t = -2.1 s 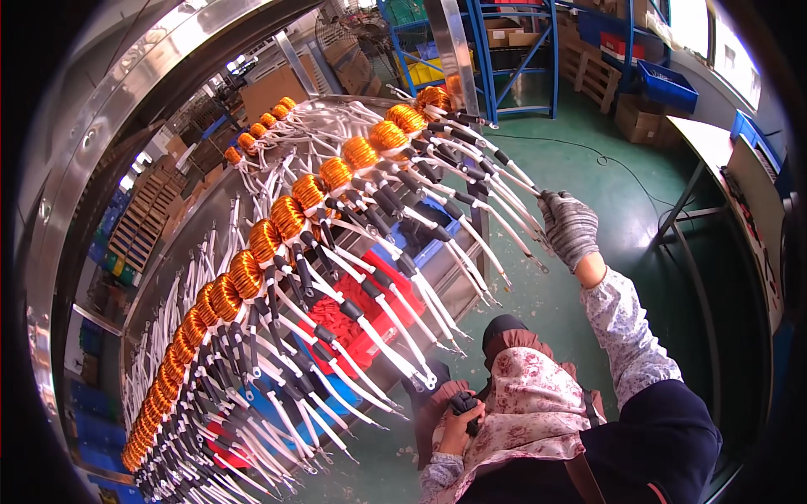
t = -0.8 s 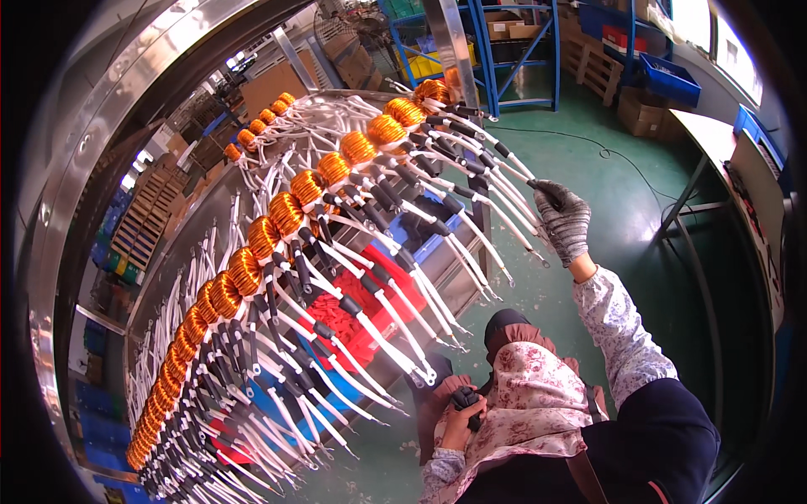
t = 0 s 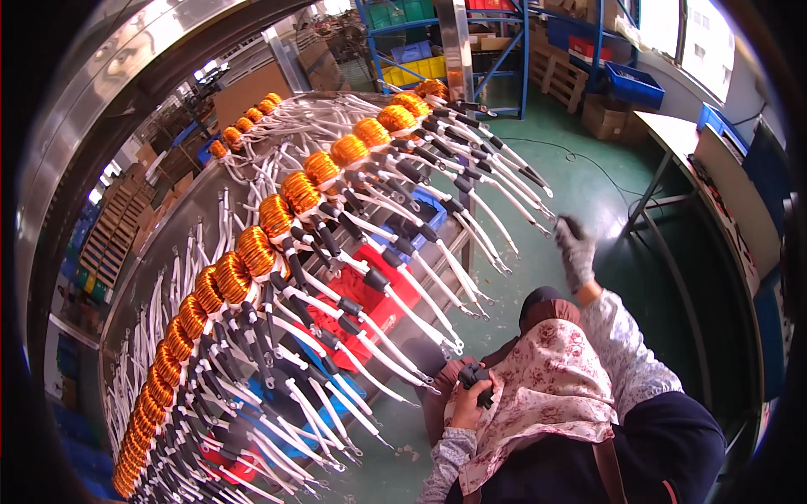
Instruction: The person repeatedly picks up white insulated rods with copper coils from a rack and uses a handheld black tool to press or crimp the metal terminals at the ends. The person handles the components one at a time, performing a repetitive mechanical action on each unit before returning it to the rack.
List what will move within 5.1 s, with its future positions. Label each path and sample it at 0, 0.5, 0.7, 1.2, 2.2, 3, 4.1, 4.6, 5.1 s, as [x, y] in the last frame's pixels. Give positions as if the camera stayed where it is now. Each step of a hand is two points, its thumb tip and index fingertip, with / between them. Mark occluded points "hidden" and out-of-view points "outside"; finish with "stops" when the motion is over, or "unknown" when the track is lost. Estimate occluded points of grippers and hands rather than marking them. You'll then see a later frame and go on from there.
bunch of black sleeves: [475, 381] [477, 379] [467, 393] [501, 413] [499, 407] [494, 406] [500, 409] [507, 397] [499, 383]
left hand: [490, 381]/[483, 366] [495, 381]/[484, 368] [487, 392]/[476, 381] [519, 411]/[513, 395] [518, 410]/[509, 400] [516, 409]/[508, 395] [522, 408]/[514, 386] [524, 399]/[519, 385] [512, 380]/[512, 384]
right hand: [554, 226]/[555, 220] [497, 370]/[493, 366] [485, 387]/[480, 379] [495, 406]/[480, 410] [498, 391]/[489, 387] [493, 386]/[483, 382] [501, 405]/[486, 405] [509, 374]/[499, 379] [524, 297]/[512, 304]

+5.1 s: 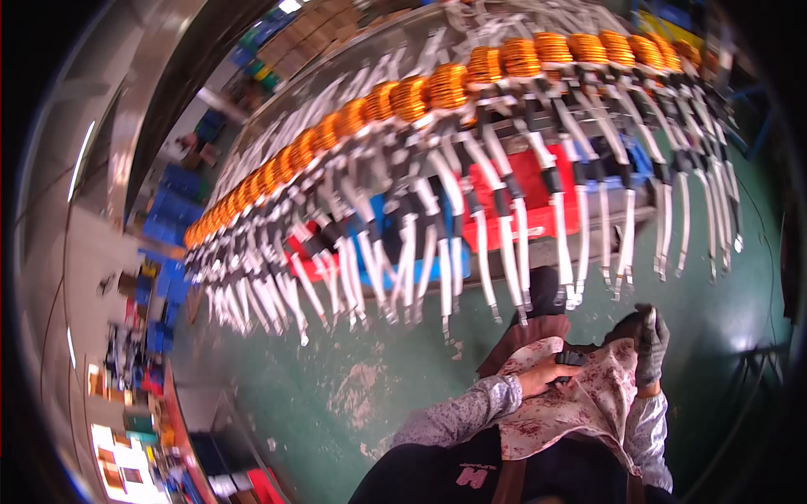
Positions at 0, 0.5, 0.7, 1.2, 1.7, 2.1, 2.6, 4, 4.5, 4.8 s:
bunch of black sleeves: [569, 362] [559, 362] [558, 361] [558, 363] [553, 365] [555, 364] [566, 364] [555, 361] [575, 330] [576, 342]
black heat-shrink sleeve: [644, 309] [697, 284] [706, 275] [712, 238] [712, 239] [713, 229] [715, 248] [718, 223] stops
left hand: [579, 370]/[575, 373] [569, 370]/[567, 370] [565, 369]/[565, 370] [561, 372]/[559, 376] [555, 375]/[556, 376] [558, 375]/[559, 374] [570, 375]/[569, 373] [558, 371]/[559, 368] [585, 338]/[588, 332] [589, 355]/[588, 351]
right hand: [650, 311]/[637, 306] [699, 292]/[694, 283] [708, 284]/[700, 275] [717, 240]/[702, 237] [712, 237]/[703, 240] [717, 238]/[705, 237] [713, 244]/[711, 227] [722, 230]/[716, 237] [603, 333]/[596, 321] [711, 295]/[695, 288]

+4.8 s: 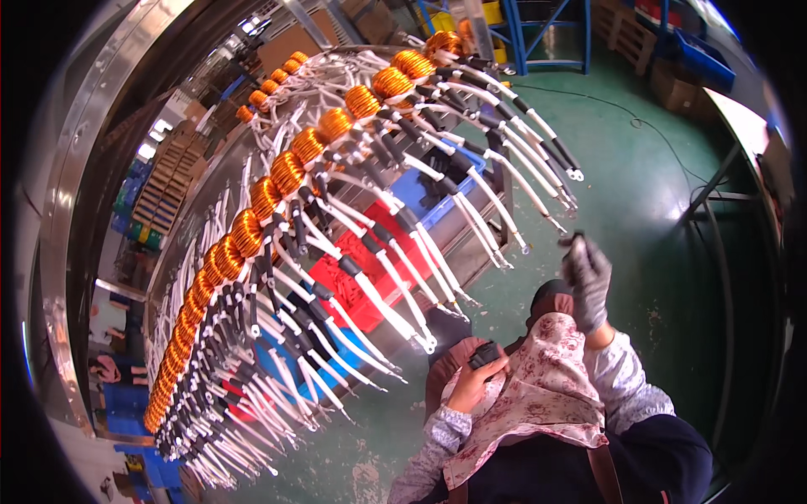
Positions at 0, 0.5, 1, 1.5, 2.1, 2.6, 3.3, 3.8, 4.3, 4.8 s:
bunch of black sleeves: [485, 357] [481, 369] [485, 366] [489, 364] [488, 365] [477, 374] [477, 374] [465, 341] [465, 343] [471, 375]
black heat-shrink sleeve: [571, 239] [575, 216] [592, 198] [578, 186] [581, 171] [556, 204] [553, 170] [548, 181] stops
black heat-shrink sleeve: hidden hidden hidden hidden hidden hidden hidden hidden [480, 332] [560, 245]
left hand: [504, 360]/[503, 356] [498, 373]/[494, 364] [501, 370]/[495, 364] [502, 369]/[496, 364] [503, 371]/[496, 363] [493, 380]/[490, 372] [491, 380]/[489, 374] [483, 343]/[481, 335] [483, 345]/[480, 335] [487, 374]/[486, 374]
right hand: [581, 239]/[563, 244] [590, 212]/[575, 209] [602, 193]/[587, 191] [583, 189]/[573, 178] [579, 181]/[577, 159] [565, 191]/[554, 204] [561, 172]/[549, 176] [531, 275]/[513, 273] [483, 328]/[480, 316] [576, 242]/[557, 249]

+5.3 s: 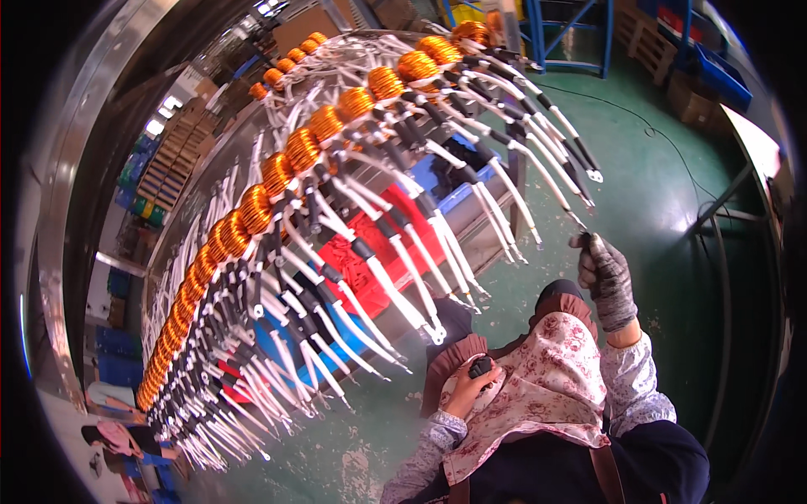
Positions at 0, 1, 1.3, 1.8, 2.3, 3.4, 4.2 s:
bunch of black sleeves: [480, 368] [493, 358] [492, 358] [493, 358] [495, 357] [483, 364] [482, 362]
black heat-shrink sleeve: [580, 241] [558, 205] [562, 183] [568, 187] [570, 174] [556, 199] [556, 207]
right hand: [595, 238]/[576, 243] [575, 193]/[558, 198] [577, 169]/[563, 172] [577, 179]/[562, 180] [580, 169]/[565, 164] [567, 200]/[554, 214] [603, 240]/[588, 232]

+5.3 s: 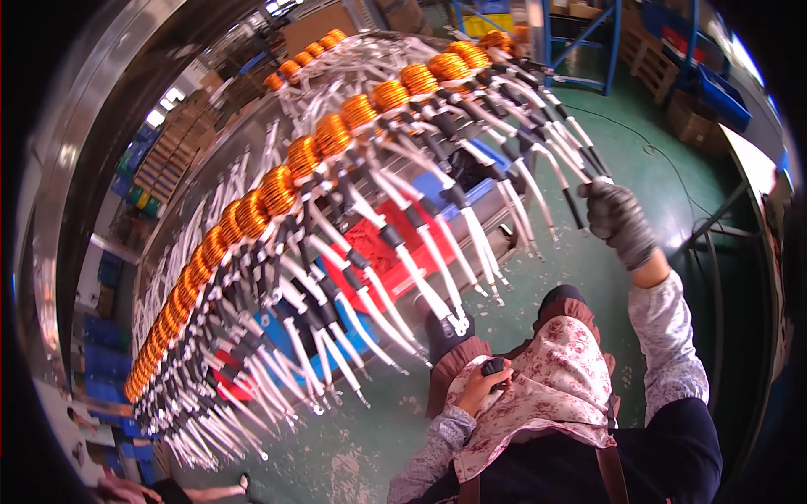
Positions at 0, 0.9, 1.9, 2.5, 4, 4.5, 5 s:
bunch of black sleeves: [493, 368] [486, 372] [474, 348] [477, 346] [494, 370] [489, 372] [482, 374]
black heat-shrink sleeve: [590, 178] [585, 187] [590, 195] stops
left hand: [508, 370]/[508, 364] [498, 376]/[497, 369] [493, 354]/[480, 332] [499, 353]/[480, 326] [511, 370]/[503, 366] [505, 374]/[501, 369] [497, 376]/[496, 370]
right hand: [593, 182]/[582, 189] [598, 189]/[589, 207] [489, 347]/[490, 329] [482, 355]/[491, 342] [573, 242]/[557, 245] [563, 257]/[558, 244] [562, 262]/[559, 252]

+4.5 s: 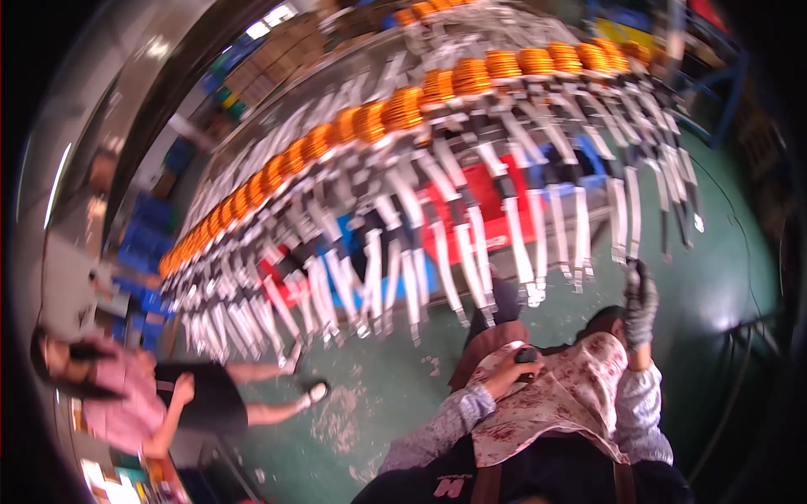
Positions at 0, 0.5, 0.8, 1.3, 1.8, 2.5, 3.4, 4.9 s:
bunch of black sleeves: [526, 359] [518, 359] [520, 360] [531, 361] [518, 363] [506, 381] [493, 372] [508, 395]
black heat-shrink sleeve: [636, 267] [632, 267] [636, 258] [635, 234] [633, 223] hidden hidden [634, 232]
black heat-shrink sleeve: hidden hidden hidden hidden hidden hidden [548, 302] [613, 275]
left hand: [539, 367]/[537, 360] [531, 366]/[532, 360] [534, 365]/[533, 359] [540, 367]/[542, 360] [529, 369]/[530, 362] [522, 385]/[511, 373] [511, 376]/[506, 368] [521, 402]/[519, 391]
right hand: [633, 274]/[633, 261] [632, 278]/[632, 267] [634, 262]/[642, 250] [653, 227]/[636, 238] [645, 233]/[635, 246] [652, 260]/[636, 230] [554, 299]/[540, 297] [624, 278]/[607, 276]

